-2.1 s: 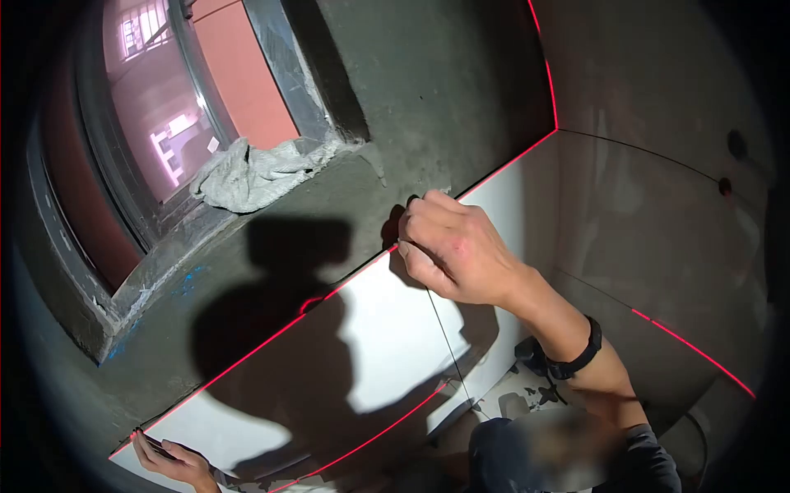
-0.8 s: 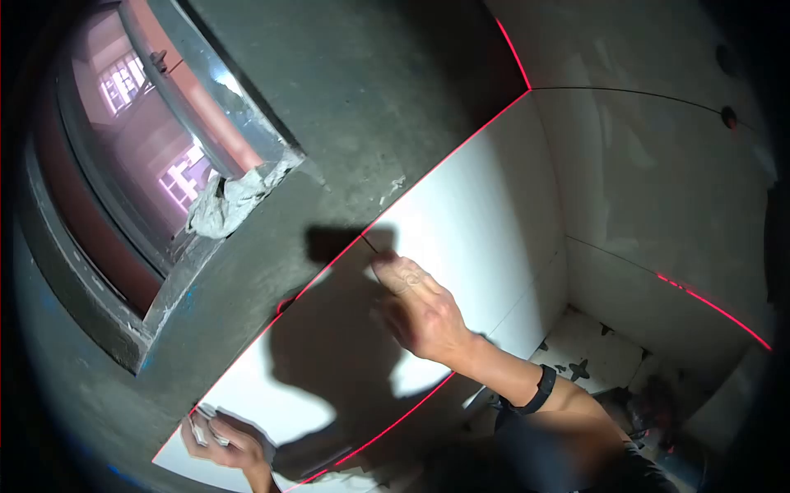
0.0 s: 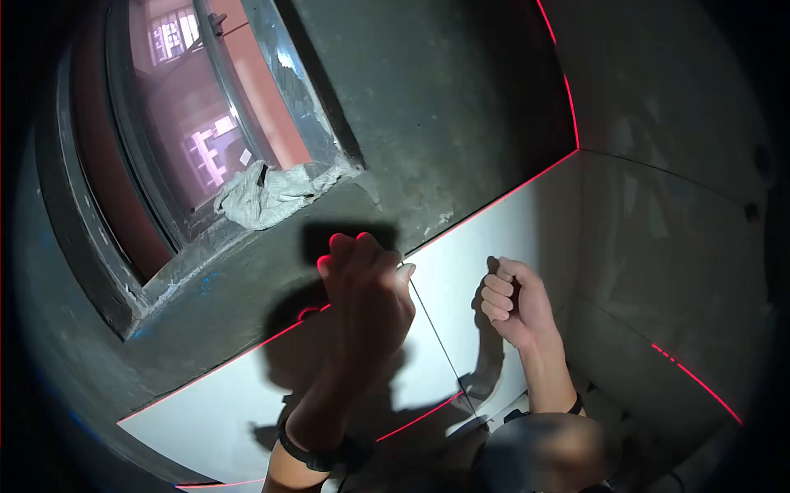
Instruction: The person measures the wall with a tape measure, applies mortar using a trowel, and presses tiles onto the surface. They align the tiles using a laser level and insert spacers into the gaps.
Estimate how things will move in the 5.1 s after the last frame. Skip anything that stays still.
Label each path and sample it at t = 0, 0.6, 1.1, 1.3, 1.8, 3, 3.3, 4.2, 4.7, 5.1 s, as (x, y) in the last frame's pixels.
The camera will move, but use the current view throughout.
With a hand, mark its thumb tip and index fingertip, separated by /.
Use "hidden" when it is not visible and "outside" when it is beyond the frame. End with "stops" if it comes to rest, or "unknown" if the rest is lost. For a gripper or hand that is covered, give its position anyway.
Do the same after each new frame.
left hand: (402, 270)/(396, 262) (400, 270)/(395, 265) (432, 299)/(421, 260) (444, 336)/(413, 297) (458, 387)/(438, 362) (428, 412)/(400, 391) (445, 347)/(420, 315) (449, 362)/(435, 334) (458, 386)/(429, 366) (464, 390)/(440, 378)
right hand: (503, 263)/(519, 282) (486, 246)/(507, 260) (511, 285)/(522, 305) (567, 300)/(564, 317) (572, 289)/(571, 309) (444, 387)/(458, 402) (473, 286)/(491, 305) (503, 312)/(521, 327) (567, 442)/(568, 454) (553, 470)/(552, 467)

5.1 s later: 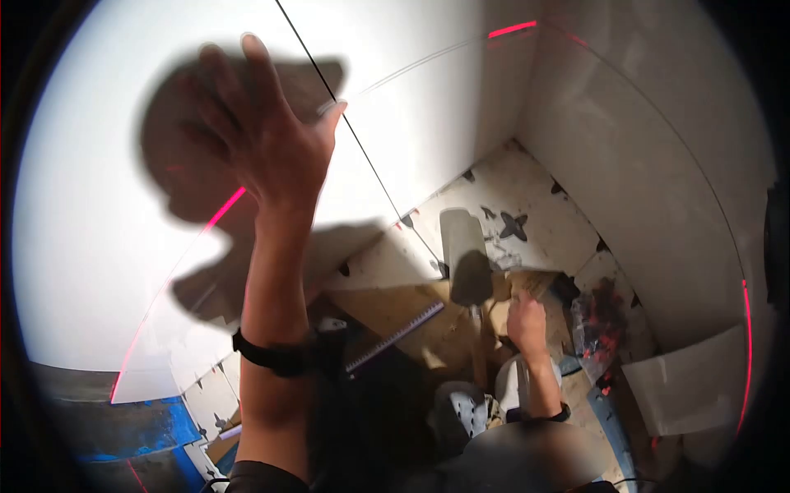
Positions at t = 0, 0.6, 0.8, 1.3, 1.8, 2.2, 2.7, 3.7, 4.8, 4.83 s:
steel trowel with wooden handle: (468, 271) (468, 271) (468, 272) (459, 237) (458, 238) (456, 232) (457, 233) (465, 245) (374, 305) (373, 305)
left hand: (342, 104)/(259, 35) (351, 104)/(277, 47) (350, 132)/(303, 102) (421, 218)/(418, 214) (423, 225)/(421, 219) (419, 224)/(417, 216) (418, 223)/(418, 214) (420, 224)/(416, 218) (348, 306)/(352, 314) (348, 306)/(353, 315)
right hand: (516, 305)/(512, 299) (490, 311)/(501, 309) (465, 327)/(480, 322) (471, 280)/(482, 274) (470, 282)/(483, 263) (471, 277)/(483, 262) (474, 276)/(480, 263) (483, 298)/(487, 283) (394, 335)/(408, 329) (393, 335)/(407, 328)

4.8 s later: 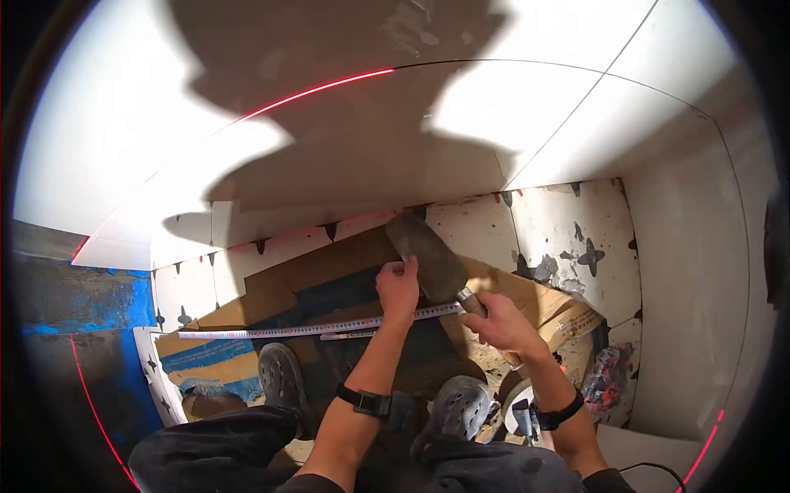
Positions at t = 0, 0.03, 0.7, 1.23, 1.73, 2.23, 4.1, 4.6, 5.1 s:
steel trowel with wooden handle: (436, 266) (435, 266) (426, 267) (387, 278) (383, 276) (389, 275) hidden hidden hidden
left hand: (413, 257)/(408, 267) (413, 257)/(409, 268) (403, 260)/(403, 269) (368, 262)/(368, 271) stops
right hand: (464, 317)/(476, 314) (463, 316)/(475, 313) (440, 320)/(452, 316) (378, 332)/(393, 330) (370, 328)/(386, 329) (385, 328)/(398, 327) unknown

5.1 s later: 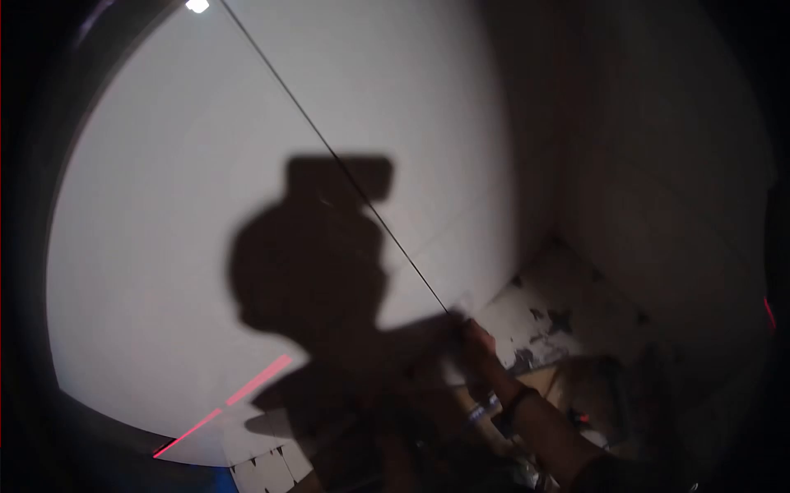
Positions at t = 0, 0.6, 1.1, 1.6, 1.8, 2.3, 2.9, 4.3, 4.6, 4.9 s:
left hand: (384, 422)/(380, 421) (361, 361)/(357, 364) outside outside outside outside (84, 191)/(55, 178) (71, 228)/(43, 219) stops
right hand: (463, 332)/(462, 327) (462, 340)/(463, 326) (561, 393)/(560, 387) (613, 413)/(614, 413) (591, 412)/(594, 409) (554, 389)/(555, 381) (437, 53)/(449, 69) outside outside outside

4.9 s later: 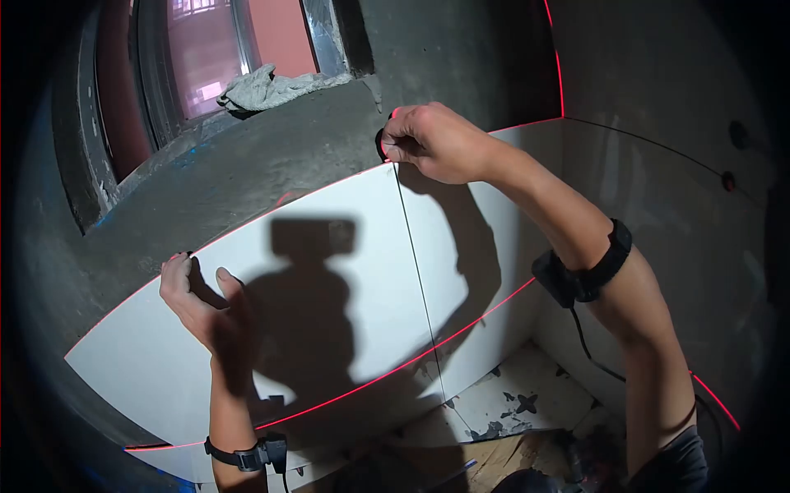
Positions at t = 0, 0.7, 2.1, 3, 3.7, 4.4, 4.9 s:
small tile spacer: (394, 163) (393, 158) (392, 167) (392, 165) (390, 165) (383, 181) hidden
left hand: (215, 274)/(186, 255) (219, 273)/(187, 255) (218, 274)/(190, 259) (216, 273)/(188, 259) (220, 272)/(185, 259) (222, 266)/(193, 255) (226, 261)/(190, 252)
right hand: (411, 148)/(401, 151) (413, 147)/(405, 146) (414, 180)/(406, 174) (413, 182)/(402, 169) (411, 179)/(403, 169) (418, 175)/(428, 175) (435, 344)/(434, 351)

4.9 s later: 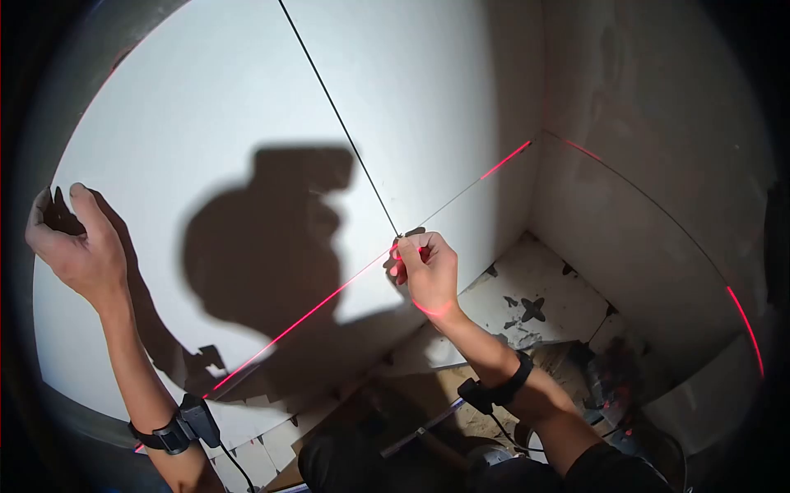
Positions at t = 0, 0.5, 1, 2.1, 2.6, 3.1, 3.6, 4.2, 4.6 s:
left hand: (78, 179)/(51, 189) (79, 182)/(53, 191) (76, 181)/(60, 186) (238, 267)/(166, 241) (227, 398)/(219, 396) (166, 429)/(174, 433) stops
right hand: (403, 238)/(403, 249) (401, 234)/(400, 246) (401, 234)/(401, 244) (398, 240)/(430, 269) (423, 275)/(445, 293) (404, 323)/(420, 320) (270, 387)/(286, 406) (278, 397)/(290, 414) (284, 402)/(299, 421)

